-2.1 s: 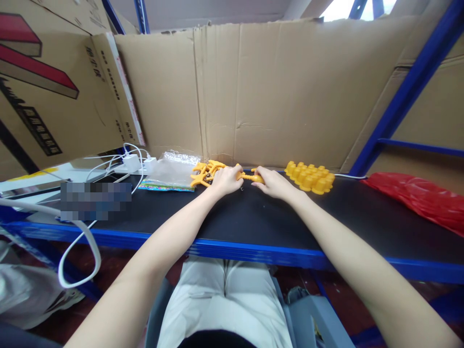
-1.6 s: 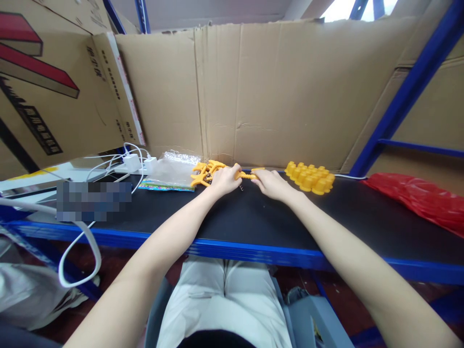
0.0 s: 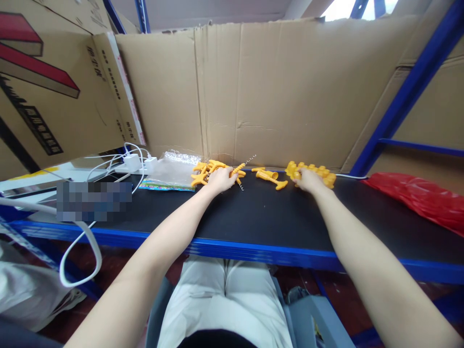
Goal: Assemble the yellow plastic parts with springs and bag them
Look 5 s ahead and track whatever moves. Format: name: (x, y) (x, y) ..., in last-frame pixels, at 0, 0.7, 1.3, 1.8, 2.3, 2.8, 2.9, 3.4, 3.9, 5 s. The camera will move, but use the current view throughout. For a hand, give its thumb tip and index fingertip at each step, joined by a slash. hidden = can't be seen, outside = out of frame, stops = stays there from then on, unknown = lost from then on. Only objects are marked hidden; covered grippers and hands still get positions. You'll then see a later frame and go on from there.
left hand: (238, 173)/(233, 175) (233, 172)/(234, 170) (221, 168)/(230, 159) (218, 172)/(225, 166) (225, 172)/(226, 171) (232, 176)/(233, 170) (234, 176)/(234, 170) (235, 171)/(235, 168) (237, 178)/(241, 176) (246, 186)/(250, 184)
right hand: (294, 179)/(296, 173) (291, 178)/(295, 168) (274, 180)/(277, 168) (271, 183)/(273, 177) (268, 183)/(269, 175) (267, 183)/(267, 176) (266, 183)/(267, 175) (269, 180)/(272, 171) (267, 182)/(268, 170) (268, 182)/(268, 181)

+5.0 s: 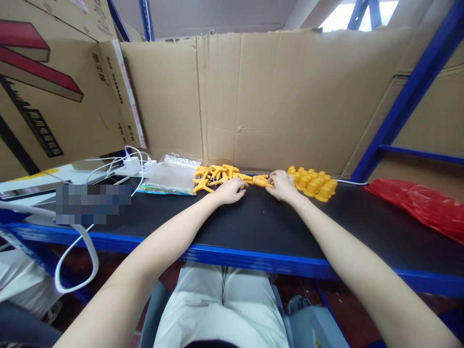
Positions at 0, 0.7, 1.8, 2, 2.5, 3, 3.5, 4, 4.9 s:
yellow plastic corkscrew body: (262, 181) (266, 172) (255, 177) (254, 182) (256, 182) (258, 182) (258, 179) (260, 179) (270, 183)
yellow T-handle with metal spiral: hidden (245, 184) (269, 186) (261, 195) hidden hidden hidden hidden hidden
left hand: (245, 190)/(249, 188) (249, 178)/(251, 177) (235, 176)/(237, 169) (239, 178)/(248, 164) (243, 179)/(248, 160) (242, 181)/(244, 164) (240, 176)/(242, 158) (242, 183)/(240, 184) (224, 170)/(225, 165)
right hand: (267, 187)/(267, 186) (253, 178)/(255, 176) (256, 176)/(259, 180) (252, 188)/(255, 192) (249, 189)/(263, 197) (252, 188)/(257, 186) (253, 181)/(256, 181) (256, 180)/(256, 179) (284, 175)/(288, 173)

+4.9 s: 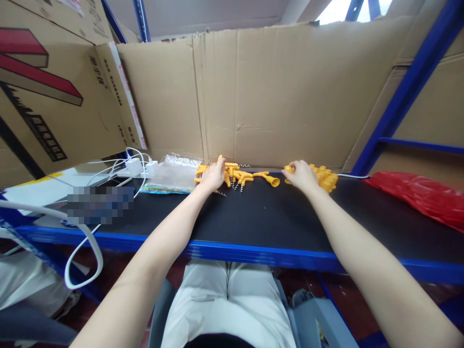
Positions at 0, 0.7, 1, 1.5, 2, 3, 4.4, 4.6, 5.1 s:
yellow plastic corkscrew body: (270, 179) (270, 179) (270, 179) (268, 179) (268, 180) (255, 176) (252, 178) (258, 176) (290, 176)
left hand: (225, 168)/(225, 163) (218, 176)/(225, 171) (220, 172)/(226, 167) (221, 171)/(226, 166) (229, 182)/(229, 170) (237, 174)/(241, 166) (233, 181)/(233, 184) (232, 181)/(231, 183) (220, 169)/(222, 166)
right hand: (284, 171)/(288, 169) (293, 174)/(295, 169) (281, 177)/(281, 172) (265, 184)/(261, 181) (271, 186)/(269, 181) (251, 179)/(251, 174) (250, 182)/(249, 177) (260, 176)/(258, 174) (289, 176)/(292, 173)

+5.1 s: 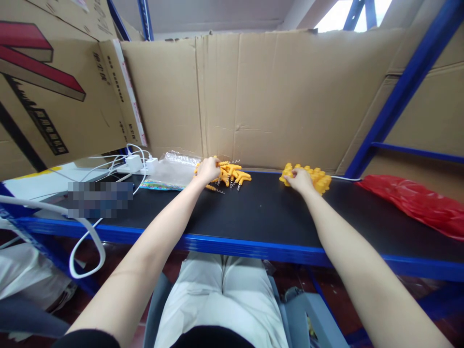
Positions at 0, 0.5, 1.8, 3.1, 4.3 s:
yellow plastic corkscrew body: (286, 176) (286, 178) (285, 181) (282, 183) (263, 176)
left hand: (219, 168)/(221, 165) (218, 173)/(224, 165) (228, 178)/(235, 179) (231, 170)/(239, 165) (228, 180)/(230, 174)
right hand: (285, 176)/(289, 173) (285, 180)/(287, 176) (278, 179)/(285, 175) (279, 182)/(283, 180) (262, 182)/(259, 176)

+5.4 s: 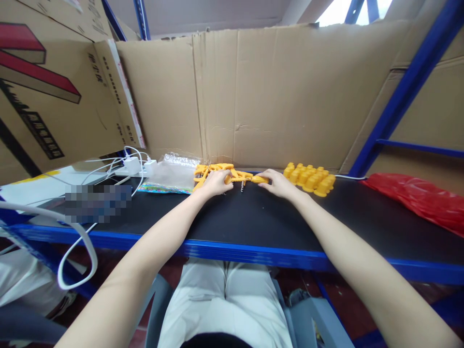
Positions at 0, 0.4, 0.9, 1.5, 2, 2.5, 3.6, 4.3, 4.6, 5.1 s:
yellow plastic corkscrew body: (261, 179) (253, 180) (254, 181) (254, 181) (253, 180) (253, 177) stops
yellow T-handle with metal spiral: (233, 179) (233, 179) (234, 179) (234, 179) (234, 178) (233, 178) (234, 177) (233, 178) (233, 177) (237, 168)
left hand: (230, 184)/(232, 179) (230, 184)/(231, 180) (231, 185)/(231, 182) (230, 183)/(231, 179) (231, 183)/(231, 179) (231, 182)/(230, 179) (231, 182)/(231, 179) (231, 182)/(231, 179) (230, 182)/(232, 177) (227, 179)/(232, 162)

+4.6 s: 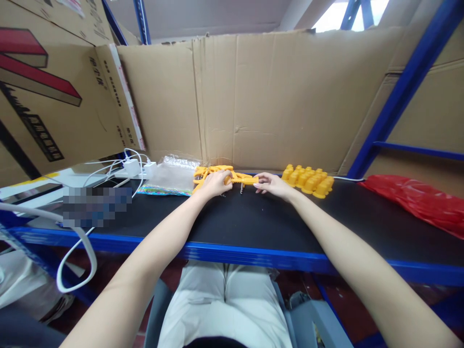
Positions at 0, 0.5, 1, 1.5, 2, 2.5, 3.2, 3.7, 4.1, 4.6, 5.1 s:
yellow plastic corkscrew body: (250, 180) (251, 178) (281, 177) (281, 175) (283, 176) (283, 176) (283, 176) (283, 176) hidden hidden hidden
yellow T-handle with metal spiral: (232, 179) (236, 170) (271, 174) stops
yellow plastic corkscrew body: hidden hidden hidden hidden hidden hidden hidden (289, 184) (271, 189) stops
left hand: (229, 184)/(231, 179) (227, 181)/(232, 164) (227, 183)/(233, 168) (228, 184)/(234, 170) (228, 184)/(233, 175) (225, 186)/(231, 181) (223, 189)/(232, 183) (224, 188)/(232, 185) (224, 188)/(232, 185) (223, 189)/(232, 184) (226, 180)/(230, 179)
right hand: (253, 186)/(254, 180) (253, 184)/(259, 182) (274, 180)/(281, 182) (279, 179)/(283, 175) (274, 182)/(280, 183) (293, 175)/(294, 175) (286, 177)/(290, 176) (284, 186)/(290, 179) (272, 190)/(264, 182) (278, 191)/(269, 181) (276, 193)/(269, 187)

